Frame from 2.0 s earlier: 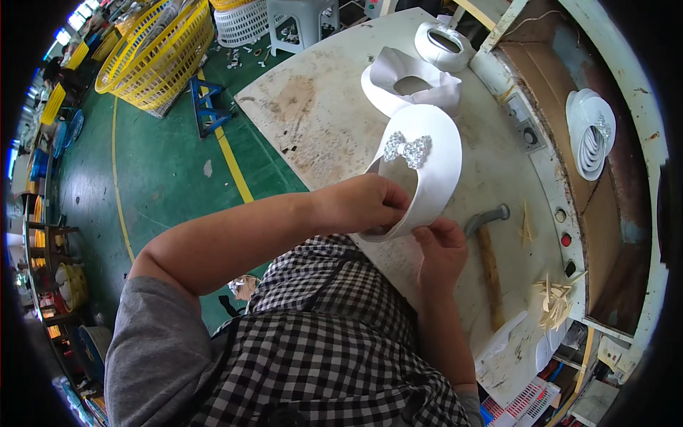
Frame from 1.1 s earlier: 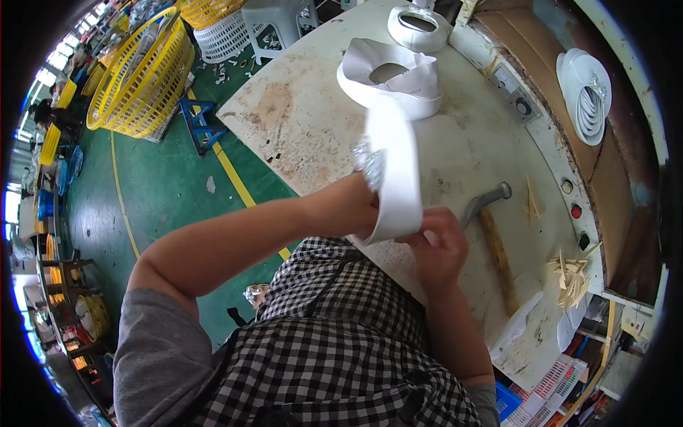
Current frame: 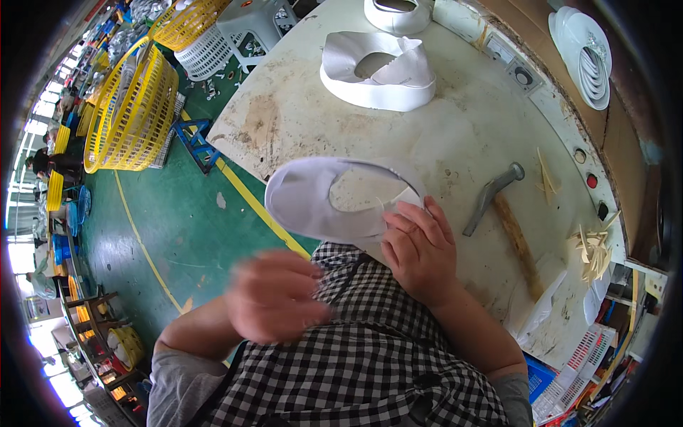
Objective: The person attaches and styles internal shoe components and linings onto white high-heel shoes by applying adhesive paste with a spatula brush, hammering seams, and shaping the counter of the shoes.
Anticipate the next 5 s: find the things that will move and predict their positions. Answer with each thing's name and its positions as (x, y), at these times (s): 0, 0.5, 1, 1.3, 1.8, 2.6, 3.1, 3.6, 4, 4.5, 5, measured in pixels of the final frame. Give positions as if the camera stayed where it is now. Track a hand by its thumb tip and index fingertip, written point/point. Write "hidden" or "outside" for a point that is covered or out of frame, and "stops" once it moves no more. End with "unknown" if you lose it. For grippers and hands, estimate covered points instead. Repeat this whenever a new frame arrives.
white shoe upper with rhinestone bow: (339, 200) (368, 201) (358, 195) (352, 189) (334, 188) (339, 186) (351, 187) (372, 178) (371, 176) (374, 185) (375, 198)
left hand: (316, 298)/(312, 282) (362, 239)/(384, 223) (366, 237)/(371, 228) (373, 224)/(369, 218) (382, 215)/(383, 197) (381, 204)/(382, 186) (388, 216)/(391, 193) (387, 215)/(395, 191) (385, 211)/(390, 185) (380, 223)/(393, 201) (371, 239)/(386, 206)
right hand: (386, 240)/(391, 236) (409, 239)/(404, 223) (403, 239)/(401, 226) (400, 236)/(399, 221) (403, 217)/(401, 194) (404, 223)/(403, 198) (409, 223)/(403, 201) (407, 220)/(406, 196) (413, 209)/(413, 203) (413, 221)/(405, 195) (411, 230)/(406, 204)

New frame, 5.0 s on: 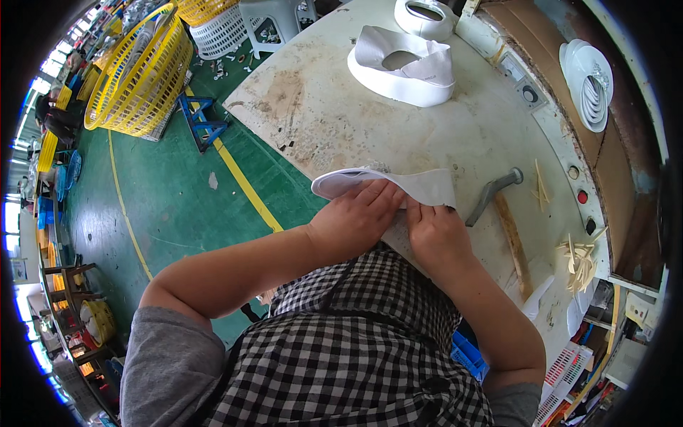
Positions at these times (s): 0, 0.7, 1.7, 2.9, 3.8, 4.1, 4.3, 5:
white shoe upper with rhinestone bow: (386, 184) (391, 233) (332, 207) (340, 206) (360, 184) (361, 188) (363, 185) (371, 175)
wooden-handled hammer: (508, 221) (508, 221) (508, 221) (465, 236) (442, 229) (431, 209) (407, 209) (411, 193)
left hand: (378, 222)/(396, 192) (383, 258)/(401, 237) (367, 270)/(396, 239) (360, 252)/(375, 237) (374, 229)/(367, 190) (370, 228)/(359, 172) (368, 220)/(355, 164) (361, 176)/(373, 150)
right hand: (416, 219)/(414, 193) (416, 257)/(415, 240) (392, 275)/(393, 257) (442, 242)/(450, 237) (426, 235)/(439, 232) (424, 218)/(433, 213) (409, 219)/(420, 212) (420, 215)/(431, 212)

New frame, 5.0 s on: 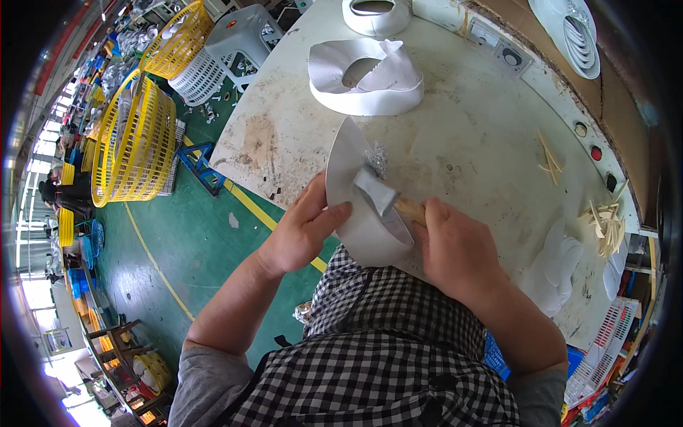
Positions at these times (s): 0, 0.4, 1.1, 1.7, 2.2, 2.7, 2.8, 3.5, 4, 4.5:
white shoe upper with rhinestone bow: (361, 203) (358, 202) (360, 207) (358, 219) (363, 221) (437, 166) (427, 174) (381, 220) (381, 240) (373, 244)
wooden-handled hammer: (408, 209) (409, 203) (459, 239) (442, 268) (475, 260) (482, 223) (481, 224) (463, 252) (437, 265) (450, 268)
left hand: (349, 209)/(358, 174) (344, 207)/(354, 178) (355, 234)/(362, 198) (373, 282)/(390, 266) (370, 282)/(389, 266) (410, 210)/(409, 203) (397, 216)/(397, 207) (366, 248)/(369, 233) (365, 243)/(375, 237) (361, 264)/(365, 249)
right hand: (422, 229)/(433, 223) (419, 225)/(435, 218) (453, 262)/(466, 254) (449, 279)/(460, 264) (467, 282)/(479, 274) (480, 239)/(491, 234) (481, 240)/(493, 236) (459, 269)/(472, 262) (456, 284)/(458, 273) (453, 283)/(464, 269)

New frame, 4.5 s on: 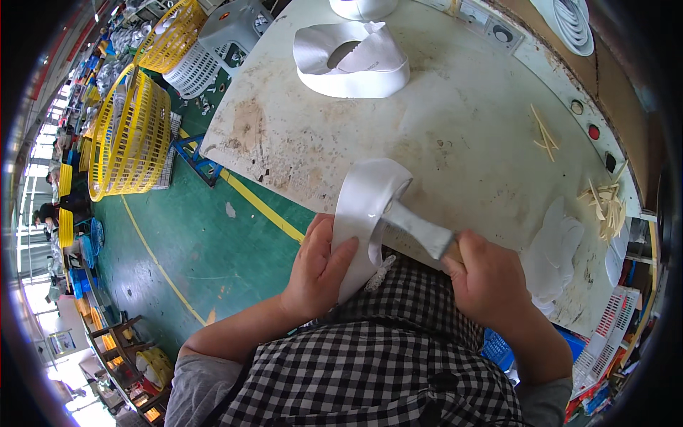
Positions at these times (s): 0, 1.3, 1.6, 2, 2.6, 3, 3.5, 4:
white shoe upper with rhinestone bow: (363, 222) (364, 212) (360, 204) (388, 198) (440, 203) (433, 206) (409, 219) (419, 125)
wooden-handled hammer: (443, 246) (445, 187) (430, 182) (465, 160) (508, 142) (514, 144) (521, 152) (521, 152)
left hand: (350, 242)/(354, 227) (347, 205)/(359, 208) (345, 190)/(363, 196) (313, 175)/(344, 190) (395, 173)/(393, 134) (398, 158)/(399, 139) (404, 158)/(411, 146) (436, 223)/(458, 191)
right hand: (447, 262)/(459, 247) (443, 213)/(457, 202) (443, 206)/(455, 197) (465, 195)/(478, 190) (511, 163)/(523, 148) (513, 158)/(527, 141) (439, 160)/(447, 148) (444, 138)/(446, 138)

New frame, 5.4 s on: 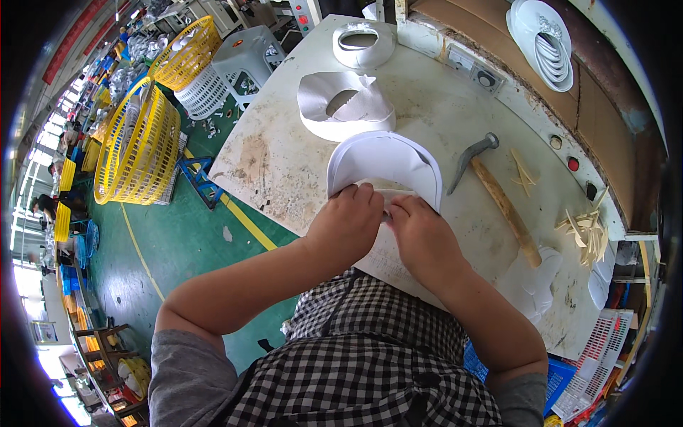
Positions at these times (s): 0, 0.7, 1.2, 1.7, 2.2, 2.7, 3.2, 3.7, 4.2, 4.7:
white shoe upper with rhinestone bow: (384, 176) (385, 180) (404, 220) (411, 178) (390, 168) (356, 217) (363, 208) (388, 245) (377, 255) (385, 245)
left hand: (362, 222)/(366, 209) (355, 240)/(377, 218) (368, 276)/(386, 261) (369, 235)/(394, 218) (370, 238)/(378, 229) (345, 269)/(360, 251) (321, 215)/(319, 193) (379, 220)/(367, 203) (359, 204)/(357, 206) (365, 192)/(355, 185)
right hand: (394, 220)/(394, 214) (398, 222)/(399, 219) (409, 237)/(404, 227) (404, 230)/(404, 210) (416, 235)/(418, 231) (408, 255)/(413, 248) (396, 255)/(391, 244) (391, 233)/(404, 207) (412, 244)/(400, 243) (434, 221)/(448, 242)

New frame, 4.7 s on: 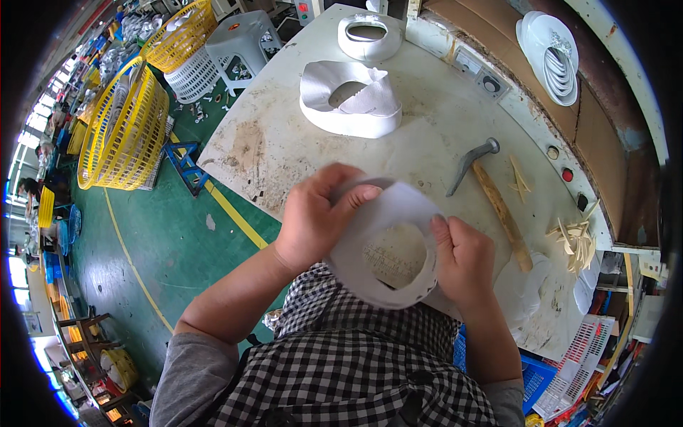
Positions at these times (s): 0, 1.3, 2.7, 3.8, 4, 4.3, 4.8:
white shoe upper with rhinestone bow: (384, 243) (372, 238) (391, 219) (556, 65) (558, 68) (560, 70) (491, 90)
left hand: (369, 188)/(357, 180) (349, 177)/(350, 183) (358, 169)/(378, 191) (351, 209)/(354, 215) (351, 212)/(354, 216) (351, 210)/(353, 215) (413, 191)/(406, 153)
right hand: (435, 222)/(447, 243) (394, 305)/(387, 283) (397, 294)/(400, 292) (546, 113)/(559, 91) (555, 132)/(571, 114) (554, 121)/(563, 112) (510, 187)/(517, 177)

